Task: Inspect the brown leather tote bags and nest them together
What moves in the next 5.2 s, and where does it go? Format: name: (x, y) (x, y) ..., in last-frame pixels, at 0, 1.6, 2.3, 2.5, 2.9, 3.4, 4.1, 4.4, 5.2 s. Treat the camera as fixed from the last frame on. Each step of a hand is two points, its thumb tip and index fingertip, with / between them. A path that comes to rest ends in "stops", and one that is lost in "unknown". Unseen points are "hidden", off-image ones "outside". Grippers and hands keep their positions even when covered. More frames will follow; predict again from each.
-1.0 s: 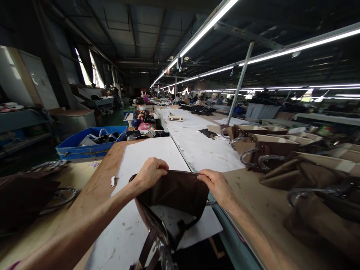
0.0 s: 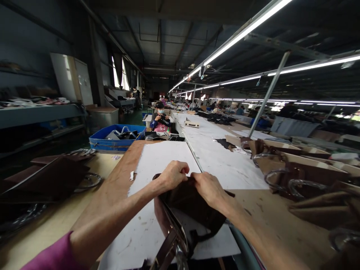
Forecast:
brown leather tote bag: (188, 214) (194, 220) (184, 220) (184, 219) (184, 219) (185, 220) (189, 220) stops
left hand: (186, 178)/(188, 175) (156, 204)/(159, 200) (156, 207)/(159, 202) (158, 208)/(160, 202) (158, 208)/(160, 203) (157, 208)/(159, 203) (160, 199)/(162, 201) (161, 197)/(163, 201) (162, 198)/(165, 201)
right hand: (194, 182)/(194, 185) (225, 197)/(223, 187) (187, 185)/(178, 178) (185, 181)/(179, 177) (185, 181)/(179, 176) (187, 181)/(186, 184) (190, 182)/(193, 189) (188, 180)/(190, 186) (188, 178)/(190, 183)

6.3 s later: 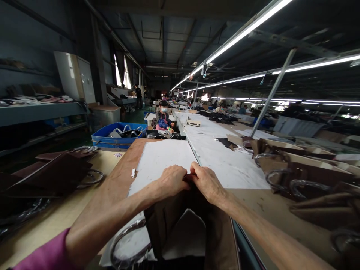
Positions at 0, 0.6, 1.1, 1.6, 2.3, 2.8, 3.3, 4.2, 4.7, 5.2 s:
brown leather tote bag: (190, 221) (193, 227) (202, 228) (204, 234) (206, 237) (204, 236) (204, 235) (204, 233) (206, 233) (209, 238)
left hand: (188, 186)/(185, 182) (188, 181)/(197, 183) (183, 184)/(191, 186) (185, 187)/(191, 190) (189, 189)/(193, 193) (188, 186)/(191, 192) (188, 185)/(188, 192) (193, 187)/(189, 188) (198, 184)/(193, 186) (199, 185)/(194, 188)
right hand: (190, 176)/(191, 174) (216, 202)/(208, 191) (211, 187)/(210, 186) (211, 183)/(210, 184) (203, 188)/(206, 191) (198, 186)/(199, 190) (195, 183)/(200, 189) (208, 183)/(211, 192) (222, 196)/(224, 204) (252, 226)/(261, 243)

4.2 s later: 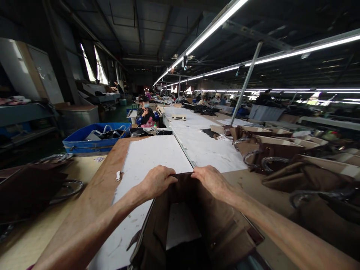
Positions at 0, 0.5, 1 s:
right hand: (192, 174)/(196, 181) (206, 183)/(209, 191) (233, 205)/(240, 218)

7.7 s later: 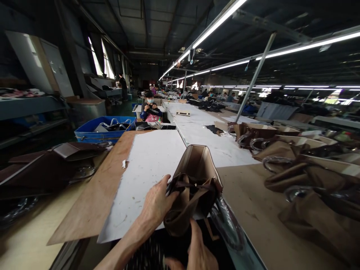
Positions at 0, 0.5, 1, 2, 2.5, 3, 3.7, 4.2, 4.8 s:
brown leather tote bag: (194, 187) (196, 189) (199, 189) (195, 181) (193, 186) (190, 192) (190, 195) (186, 188) (188, 191)
left hand: (174, 192)/(172, 179) (178, 189)/(172, 190) (182, 190)/(178, 196) (173, 197)/(170, 200) unknown
right hand: (167, 249)/(190, 214) (165, 232)/(173, 212) (182, 221)/(176, 213) unknown

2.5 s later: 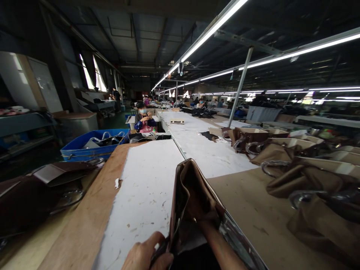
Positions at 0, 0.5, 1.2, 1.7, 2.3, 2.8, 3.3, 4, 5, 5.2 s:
brown leather tote bag: (195, 207) (193, 216) (193, 218) (188, 211) (190, 214) (191, 213) (191, 214) (192, 213) (189, 215) (187, 215)

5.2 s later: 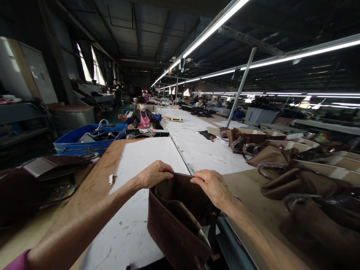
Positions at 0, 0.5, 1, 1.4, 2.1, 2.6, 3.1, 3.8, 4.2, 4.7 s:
brown leather tote bag: (181, 216) (184, 219) (181, 220) (182, 221) (184, 221) (182, 221) (180, 221) (179, 205) (173, 201) (171, 207)
left hand: (172, 176)/(173, 180) (171, 177)/(175, 180) (171, 177)/(172, 181) (172, 178)/(173, 181) (172, 179)/(172, 182) (171, 179)/(171, 182) (170, 184)/(168, 169) (123, 204)/(129, 201) (152, 200)/(145, 173) (142, 201)/(148, 191)
right hand: (192, 178)/(196, 186) (177, 175)/(179, 180) (181, 178)/(184, 184) (216, 189)/(218, 199) (216, 191)/(218, 199) (216, 190)/(215, 196) (167, 179)/(167, 181) (189, 163)/(193, 168) (199, 176)/(204, 184) (205, 180)/(212, 187)

